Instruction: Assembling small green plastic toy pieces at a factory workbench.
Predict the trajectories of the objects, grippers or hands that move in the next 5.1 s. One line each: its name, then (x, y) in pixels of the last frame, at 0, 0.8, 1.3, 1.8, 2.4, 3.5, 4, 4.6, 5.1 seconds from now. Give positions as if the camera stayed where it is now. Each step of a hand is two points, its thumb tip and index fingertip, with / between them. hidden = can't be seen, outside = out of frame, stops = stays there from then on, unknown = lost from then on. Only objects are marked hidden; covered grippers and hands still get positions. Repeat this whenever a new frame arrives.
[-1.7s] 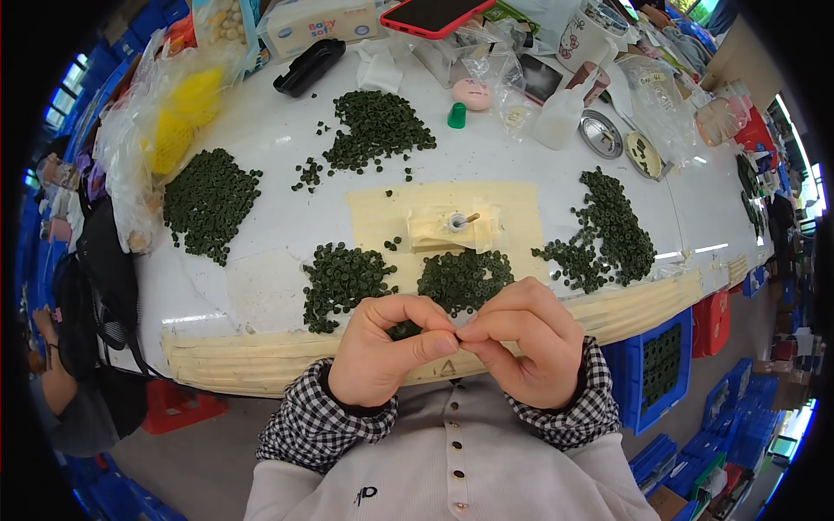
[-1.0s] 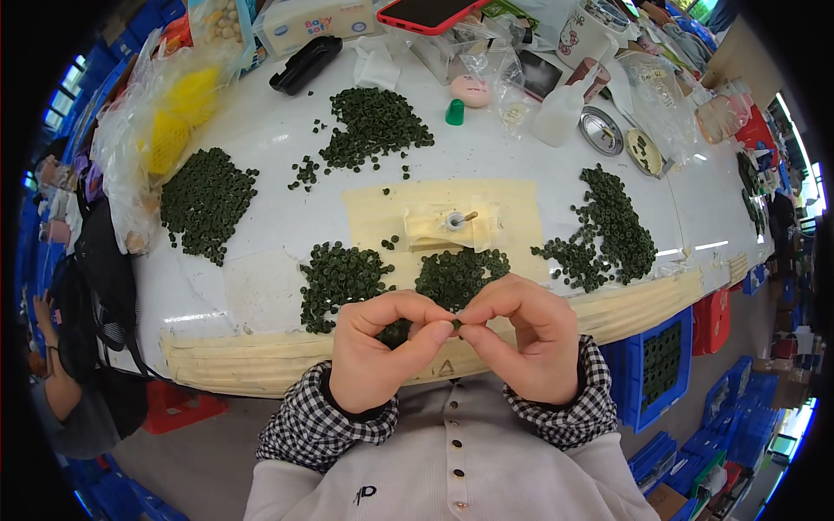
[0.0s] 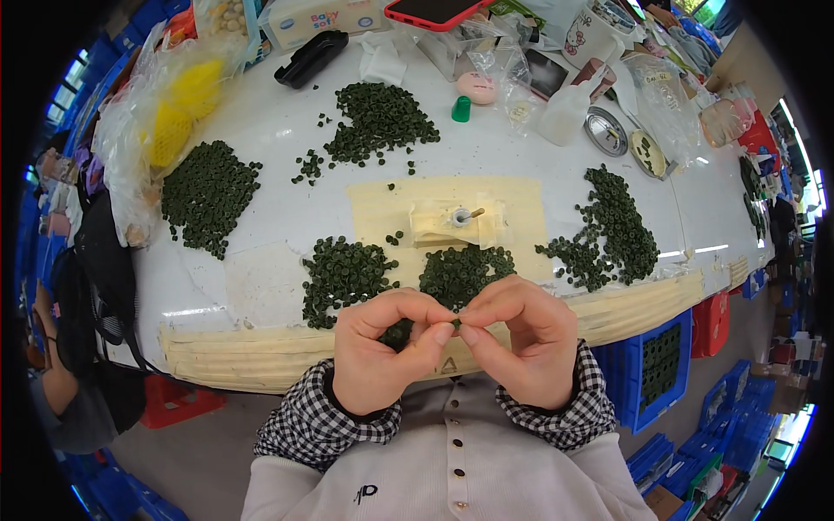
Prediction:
handful of dark green plastic pieces: (396, 335) (331, 331) (370, 350) (381, 334) (387, 336) (394, 334) (397, 340) (399, 351) (394, 340)
small green plastic toy piece: hidden hidden hidden hidden hidden (435, 323) (444, 333) (456, 349) (453, 329)
left hand: (444, 328)/(447, 319) (322, 290)/(348, 271) (376, 303)/(410, 282) (404, 332)/(416, 313) (415, 337)/(422, 322) (423, 331)/(434, 310) (430, 345)/(438, 322) (443, 354)/(454, 343) (435, 334)/(445, 322)
right hand: (469, 330)/(469, 321) (474, 339)/(481, 330) (499, 305)/(492, 295) (496, 301)/(499, 295) (498, 292)/(498, 280) (479, 327)/(472, 312) (459, 345)/(460, 328) (465, 358)/(471, 331) (464, 333)/(465, 320)

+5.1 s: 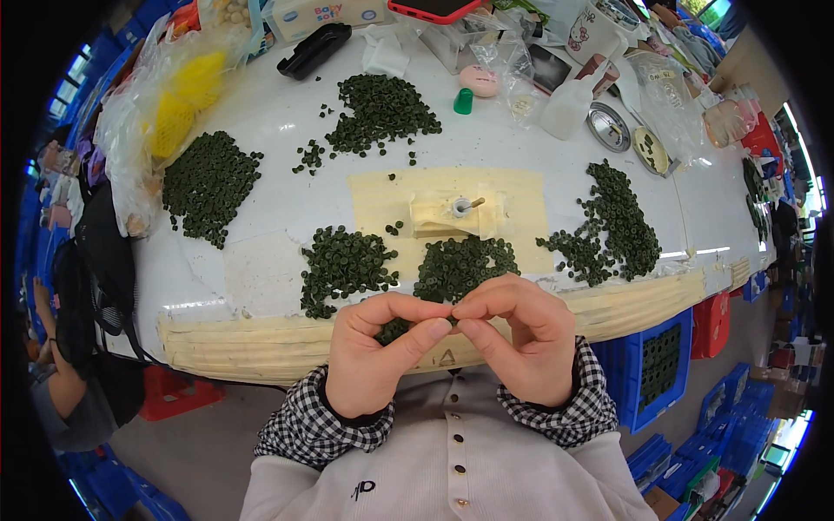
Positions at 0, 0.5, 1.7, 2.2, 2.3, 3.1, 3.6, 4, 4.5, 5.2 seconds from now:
handful of dark green plastic pieces: (392, 331) (393, 342) (395, 340) (375, 331) (350, 342) (374, 349) (382, 354) (388, 340) (396, 322) (397, 335)
small green plastic toy piece: (452, 320) (452, 322) (452, 326) (422, 315) hidden hidden hidden hidden hidden hidden
left hand: (434, 326)/(444, 313) (441, 332)/(445, 320) (442, 334)/(448, 326) (404, 319)/(412, 320) (349, 296)/(366, 302) (379, 296)/(419, 296) (382, 297)/(428, 298) (400, 311)/(432, 301) (416, 317)/(434, 317) (434, 316)/(449, 334)
right hand: (464, 325)/(465, 312) (467, 327)/(468, 311) (467, 327)/(465, 315) (466, 320)/(463, 305) (472, 317)/(469, 301) (499, 312)/(509, 304) (497, 299)/(501, 292) (497, 301)/(507, 297) (476, 329)/(486, 319) (459, 333)/(465, 325)

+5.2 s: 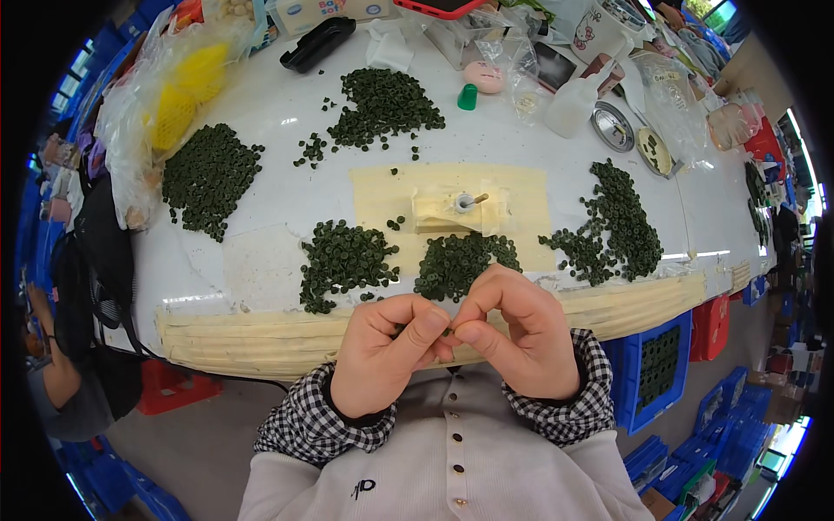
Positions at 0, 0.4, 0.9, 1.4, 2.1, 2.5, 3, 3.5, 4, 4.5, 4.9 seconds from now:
small green plastic toy piece: (447, 331) (447, 327) (446, 322) (451, 331) (456, 327) (458, 347) (451, 334) stops
left hand: (434, 313)/(449, 331) (446, 322)/(459, 346) (433, 309)/(445, 325) (440, 321)/(448, 325) (442, 328)/(449, 331) (452, 355)/(449, 347) (450, 347)/(444, 335) (441, 338)/(449, 327) (440, 333)/(450, 331) (443, 338)/(448, 329) (442, 334)/(443, 330)
right hand: (459, 330)/(466, 322) (461, 344)/(465, 330) (455, 328)/(466, 311) (464, 335)/(471, 319) (469, 330)/(478, 318) (467, 348)/(478, 337) (466, 337)/(471, 324) (473, 330)/(474, 322) (470, 333)/(468, 320) (470, 333)/(469, 321) (464, 331)/(464, 316)

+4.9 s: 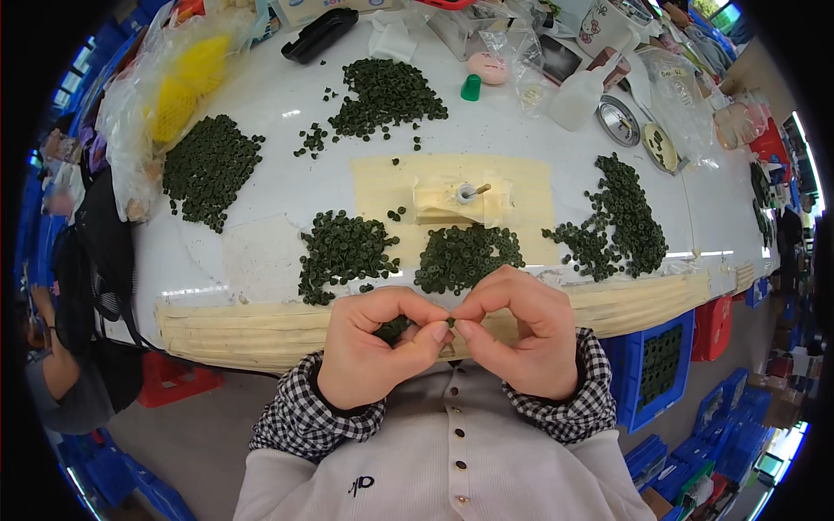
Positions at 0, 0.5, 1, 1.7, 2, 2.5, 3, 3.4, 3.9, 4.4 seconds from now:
handful of dark green plastic pieces: (392, 330) (379, 328) (365, 327) (390, 308) (395, 332) (397, 304) (408, 306) (402, 305) (408, 319) (413, 332)
small green plastic toy piece: hidden hidden hidden hidden (419, 298) (427, 294) (439, 299) (439, 293) (443, 302) (467, 319)
left hand: (442, 328)/(444, 324) (337, 270)/(348, 291) (369, 281)/(396, 263) (406, 297)/(439, 303) (405, 289)/(440, 288) (419, 297)/(447, 281) (431, 303)/(458, 285) (430, 298)/(456, 278) (431, 302)/(466, 302) (457, 324)/(471, 327)
right hand: (465, 325)/(466, 310) (498, 289)/(506, 281) (484, 282)/(489, 277) (500, 284)/(500, 269) (503, 296)/(500, 276) (504, 300)/(499, 277) (495, 307)/(494, 291) (493, 308)/(484, 290) (491, 309)/(490, 296) (477, 316)/(479, 303)

